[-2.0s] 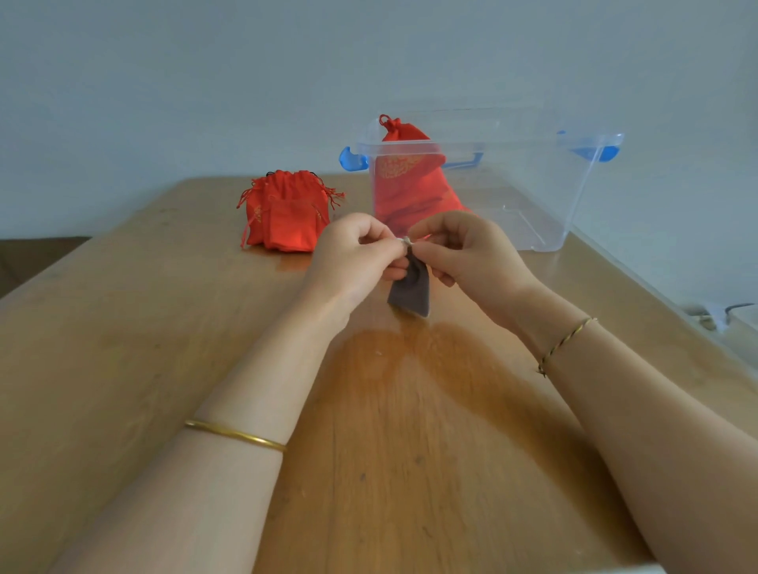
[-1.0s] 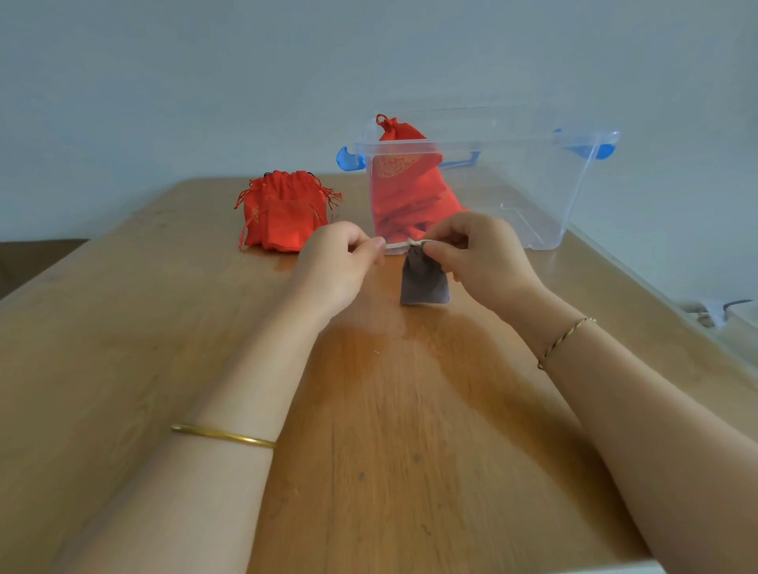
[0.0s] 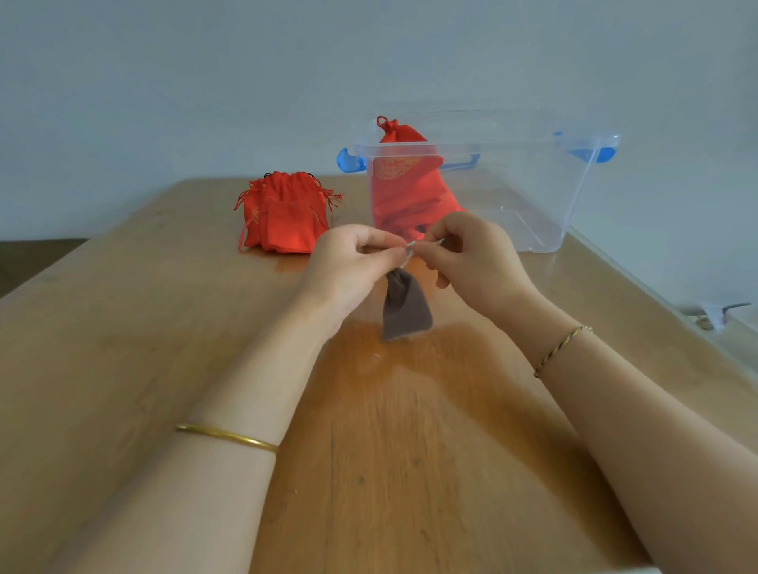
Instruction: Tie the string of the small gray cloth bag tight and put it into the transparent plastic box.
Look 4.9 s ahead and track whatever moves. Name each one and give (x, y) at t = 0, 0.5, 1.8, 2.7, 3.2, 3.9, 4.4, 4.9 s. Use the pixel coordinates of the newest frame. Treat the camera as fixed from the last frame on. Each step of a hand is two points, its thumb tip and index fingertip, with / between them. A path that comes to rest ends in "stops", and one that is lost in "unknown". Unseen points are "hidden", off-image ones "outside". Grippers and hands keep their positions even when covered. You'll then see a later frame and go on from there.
small gray drawstring bag: (406, 307) (416, 315) (409, 309) (406, 309) (403, 303) (402, 285) (409, 271) (402, 284)
left hand: (405, 249)/(408, 241) (412, 250)/(414, 258) (378, 236)/(389, 244) (382, 232)/(391, 239) (406, 255)/(381, 207) (398, 245)/(394, 217) (407, 246)/(411, 250) (380, 241)/(384, 245)
right hand: (416, 241)/(428, 251) (421, 249)/(407, 227) (392, 258)/(398, 250) (392, 261)/(395, 250) (412, 251)/(408, 249) (415, 251)/(412, 260) (416, 252)/(414, 257) (429, 257)/(443, 232)

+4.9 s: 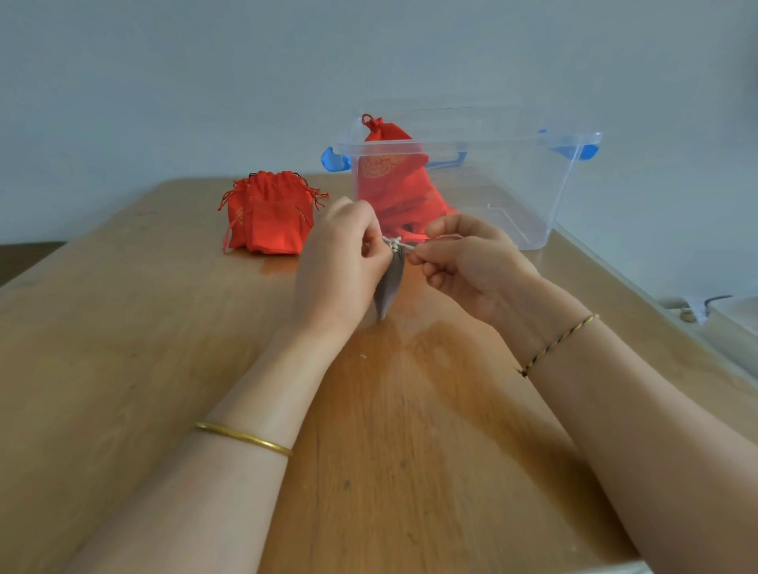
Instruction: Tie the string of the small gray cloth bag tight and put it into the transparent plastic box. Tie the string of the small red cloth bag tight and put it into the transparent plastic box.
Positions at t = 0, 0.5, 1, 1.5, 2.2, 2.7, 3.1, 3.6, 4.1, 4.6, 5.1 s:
small gray drawstring bag: (388, 284) (386, 241) (379, 107) (389, 148) stops
small red drawstring bag: (276, 227) (276, 227) (276, 227) (276, 227) (287, 244) (390, 251) (382, 263) (371, 272) (372, 274) (381, 263) (383, 291)
left hand: (366, 240)/(370, 245) (365, 193)/(375, 193) (279, 182)/(280, 174) (269, 231)/(229, 223) (262, 240)/(268, 240) (373, 253)/(368, 217) (366, 239)/(375, 221) (308, 235)/(313, 233) (276, 236)/(283, 237) (281, 204)/(286, 216) (417, 221)/(411, 233)
right hand: (415, 256)/(429, 231) (400, 239)/(396, 247) (385, 85)/(393, 84) (412, 108)/(392, 107) (374, 252)/(361, 255) (409, 244)/(406, 223) (415, 250)/(400, 248) (444, 230)/(438, 242) (461, 214)/(456, 234) (476, 225)/(475, 227) (440, 142)/(424, 165)

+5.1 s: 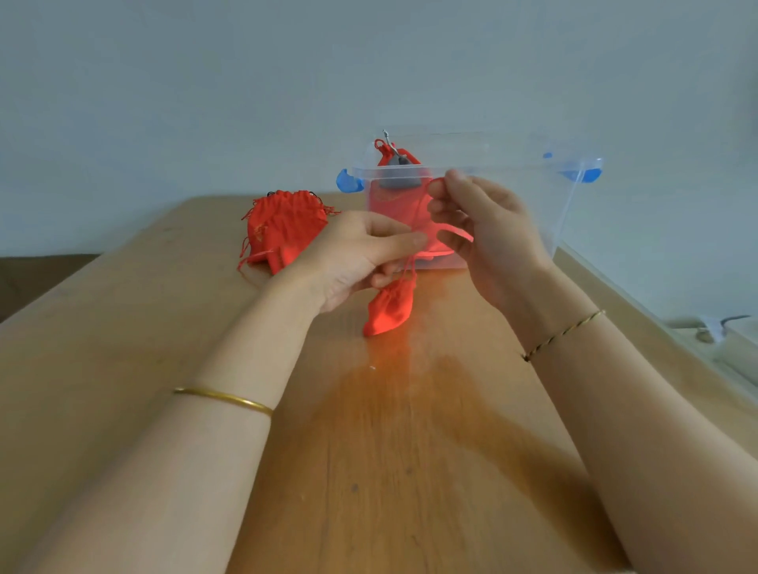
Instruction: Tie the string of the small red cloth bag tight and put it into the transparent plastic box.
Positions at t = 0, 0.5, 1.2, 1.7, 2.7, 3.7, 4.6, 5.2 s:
small red drawstring bag: (392, 305) (391, 307) (416, 301) (404, 297) (399, 282) (405, 300) (412, 296) (418, 293)
left hand: (425, 240)/(420, 252) (387, 226)/(404, 230) (387, 239)/(400, 215) (380, 237)/(395, 210) (337, 231)/(340, 246) (393, 255)/(399, 259) (360, 232)/(358, 221) (410, 256)/(408, 243)
right hand: (447, 169)/(432, 190) (415, 231)/(411, 213) (408, 246)/(397, 253) (397, 245)/(394, 249) (448, 236)/(456, 242) (413, 262)/(414, 261) (399, 261)/(407, 270) (412, 249)/(419, 261)

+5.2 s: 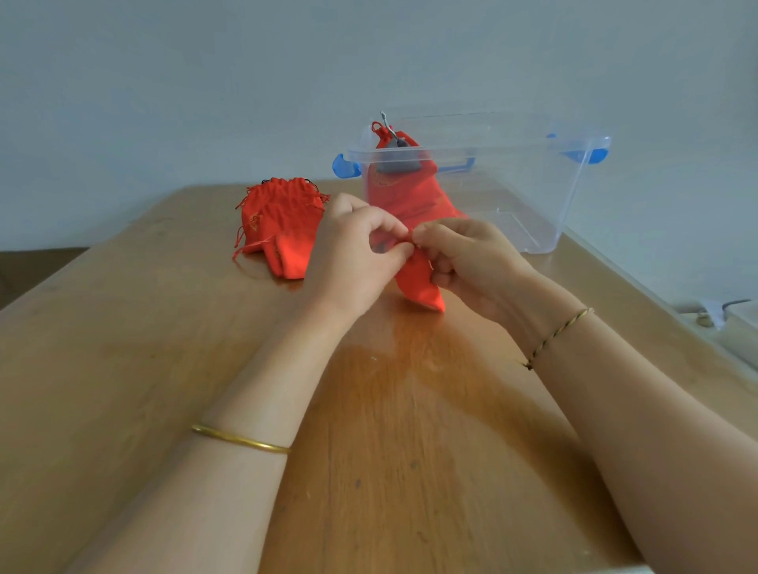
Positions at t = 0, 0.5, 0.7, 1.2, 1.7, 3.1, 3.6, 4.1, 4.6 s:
small red drawstring bag: (419, 281) (410, 281) (406, 273) (437, 192) (386, 157) (389, 183) stops
small red drawstring bag: (294, 251) (294, 251) (294, 251) (294, 251) (294, 251) (399, 261) (404, 267) (395, 272) (392, 256)
left hand: (410, 243)/(408, 229) (375, 230)/(377, 238) (375, 226)/(375, 236) (399, 144)/(406, 149) (334, 123)/(344, 108) (377, 239)/(380, 218) (344, 245)/(353, 233) (303, 228)/(308, 238) (290, 220)/(306, 237)
right hand: (412, 235)/(420, 247) (432, 233)/(437, 241) (428, 230)/(419, 240) (442, 185)/(448, 182) (401, 126)/(417, 124) (416, 243)/(419, 246) (452, 242)/(453, 256) (476, 231)/(475, 237) (495, 226)/(500, 225)

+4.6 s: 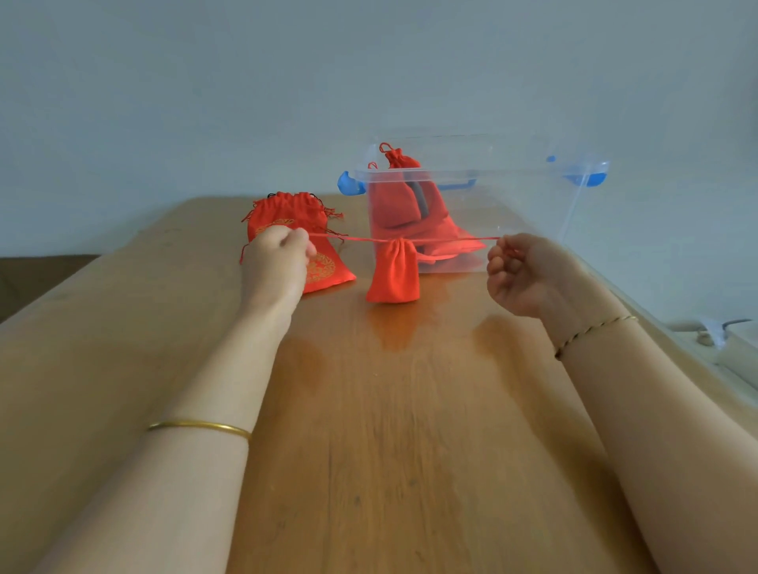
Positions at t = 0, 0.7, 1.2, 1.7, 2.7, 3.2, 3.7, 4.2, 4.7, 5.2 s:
small red drawstring bag: (394, 273) (398, 315) (390, 301) (392, 305) (401, 310) (386, 295) (393, 310) (391, 303) (391, 301) (384, 301)
left hand: (296, 236)/(311, 252) (422, 246)/(435, 266) (385, 230)/(402, 237) (387, 258)/(403, 233) (364, 234)/(375, 231) (353, 224)/(362, 243) (410, 259)/(413, 273) (397, 247)/(400, 261) (388, 248)/(388, 252) (365, 252)/(369, 247)
right hand: (495, 245)/(501, 245) (428, 189)/(411, 208) (409, 229)/(408, 248) (413, 243)/(396, 257) (428, 241)/(428, 251) (451, 260)/(449, 267) (423, 218)/(400, 240) (412, 252)/(398, 252) (390, 270)/(400, 259) (376, 260)/(376, 252)

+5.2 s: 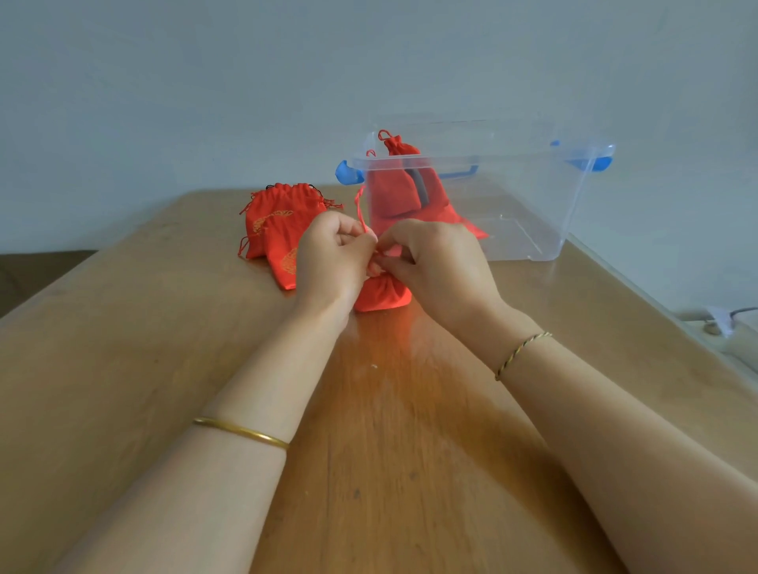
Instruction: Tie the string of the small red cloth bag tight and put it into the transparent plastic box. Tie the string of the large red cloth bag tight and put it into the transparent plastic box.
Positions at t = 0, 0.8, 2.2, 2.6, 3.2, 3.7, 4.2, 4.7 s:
small red drawstring bag: (384, 292) (400, 286) (489, 156) (503, 223) stops
large red drawstring bag with gold emblem: (285, 251) (285, 251) (285, 251) (333, 230) (347, 288) (390, 311) (389, 315) (417, 305)
left hand: (364, 242)/(368, 237) (405, 250)/(404, 246) (362, 120)/(375, 115) (317, 237)/(305, 231) (342, 272)/(345, 269) (384, 273)/(385, 261) (378, 264)/(376, 253) (353, 273)/(359, 269)
right hand: (375, 250)/(375, 243) (406, 249)/(402, 262) (496, 140)/(494, 133) (458, 125)/(428, 125) (381, 307)/(379, 304) (427, 266)/(414, 250) (433, 265)/(434, 278) (460, 235)/(452, 247)

